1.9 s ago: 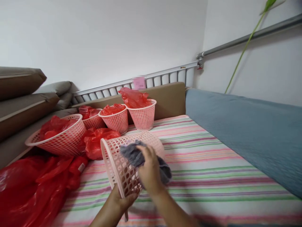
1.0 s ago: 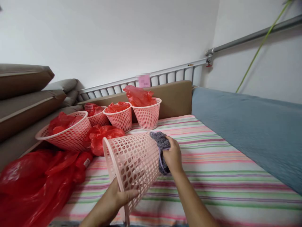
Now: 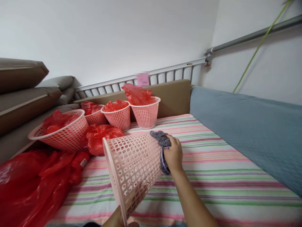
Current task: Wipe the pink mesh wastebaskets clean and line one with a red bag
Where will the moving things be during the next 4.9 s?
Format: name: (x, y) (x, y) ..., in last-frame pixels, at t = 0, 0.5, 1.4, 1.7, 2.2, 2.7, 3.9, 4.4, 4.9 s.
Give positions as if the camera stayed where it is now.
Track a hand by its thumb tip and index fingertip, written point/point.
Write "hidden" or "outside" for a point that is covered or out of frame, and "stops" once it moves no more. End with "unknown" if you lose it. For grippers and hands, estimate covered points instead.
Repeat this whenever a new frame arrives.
pink mesh wastebasket: (134, 168) (132, 162) (134, 167) (131, 164) (131, 170) (132, 167) (134, 167) (136, 160) (134, 168)
gray cleaning cloth: (163, 148) (140, 161) (165, 149) (152, 154) (151, 153) (160, 150) (162, 149) (128, 168) (166, 149)
left hand: (140, 226)/(142, 188) (140, 189)/(134, 160) (141, 220)/(140, 174) (144, 197)/(140, 164) (146, 217)/(146, 181) (139, 199)/(134, 162) (141, 192)/(134, 160) (148, 198)/(148, 176) (140, 223)/(142, 188)
right hand: (167, 145)/(163, 135) (147, 161)/(139, 146) (171, 146)/(168, 136) (157, 152)/(153, 141) (156, 150)/(152, 139) (165, 147)/(162, 136) (167, 146)/(164, 136) (135, 169)/(127, 153) (170, 144)/(168, 136)

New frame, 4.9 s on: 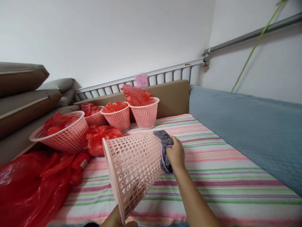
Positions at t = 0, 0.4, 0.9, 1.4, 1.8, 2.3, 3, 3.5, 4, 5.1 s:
pink mesh wastebasket: (133, 168) (131, 162) (132, 167) (130, 165) (136, 161) (135, 167) (136, 162) (134, 167) (136, 158) (134, 158)
gray cleaning cloth: (165, 148) (136, 162) (158, 147) (147, 153) (129, 168) (165, 148) (132, 165) (163, 148) (124, 173) (122, 173)
left hand: (139, 221)/(141, 187) (136, 183)/(131, 160) (140, 211)/(141, 180) (141, 189)/(138, 166) (143, 201)/(144, 179) (138, 221)/(141, 190) (140, 205)/(142, 179) (137, 201)/(137, 170) (145, 198)/(145, 185) (140, 197)/(140, 180)
right hand: (168, 143)/(167, 136) (145, 162)/(136, 147) (162, 144)/(156, 135) (154, 151)/(147, 139) (136, 162)/(130, 148) (168, 142)/(167, 135) (141, 161)/(134, 146) (169, 144)/(165, 135) (129, 180)/(119, 158) (129, 177)/(120, 158)

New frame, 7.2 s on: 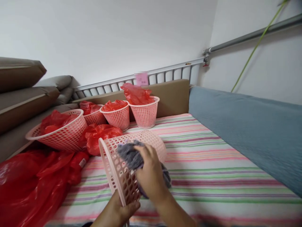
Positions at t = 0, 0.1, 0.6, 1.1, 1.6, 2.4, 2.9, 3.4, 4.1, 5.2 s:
pink mesh wastebasket: (130, 163) (131, 164) (133, 168) (131, 162) (131, 168) (134, 159) (134, 166) (131, 163) (134, 168) hidden
gray cleaning cloth: (136, 161) (124, 174) (164, 148) (138, 161) (156, 149) (128, 167) (164, 146) (143, 157) (166, 150) (168, 150)
right hand: (144, 165)/(136, 147) (129, 182)/(120, 159) (168, 143)/(164, 134) (145, 164)/(137, 147) (161, 145)/(157, 136) (128, 176)/(123, 157) (165, 142)/(166, 136) (149, 159)/(144, 147) (170, 143)/(168, 136) (172, 142)/(170, 136)

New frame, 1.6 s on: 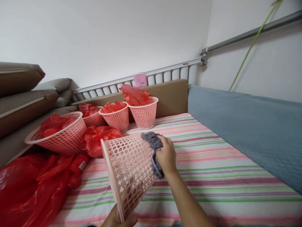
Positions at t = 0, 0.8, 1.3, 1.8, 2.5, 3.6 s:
pink mesh wastebasket: (130, 170) (132, 160) (133, 168) (130, 165) (133, 169) hidden
gray cleaning cloth: (154, 150) (126, 169) (163, 147) (142, 159) (165, 150) (167, 150)
left hand: (135, 216)/(139, 187) (136, 202)/(141, 180) outside/(141, 196) (140, 197)/(136, 170) (135, 226)/(139, 191) unknown
right hand: (159, 146)/(156, 136) (126, 178)/(121, 159) (163, 142)/(165, 137) (147, 161)/(142, 148) (169, 143)/(167, 136) (170, 142)/(168, 136)

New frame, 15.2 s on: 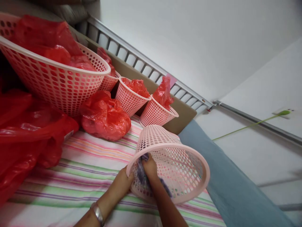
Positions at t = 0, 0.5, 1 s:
gray cleaning cloth: (144, 171) (142, 171) (144, 157)
left hand: (135, 171)/(139, 169) (135, 170)/(138, 171) (131, 164)/(134, 161)
right hand: (144, 158)/(144, 153) (145, 160)/(144, 155) (144, 144)/(145, 142)

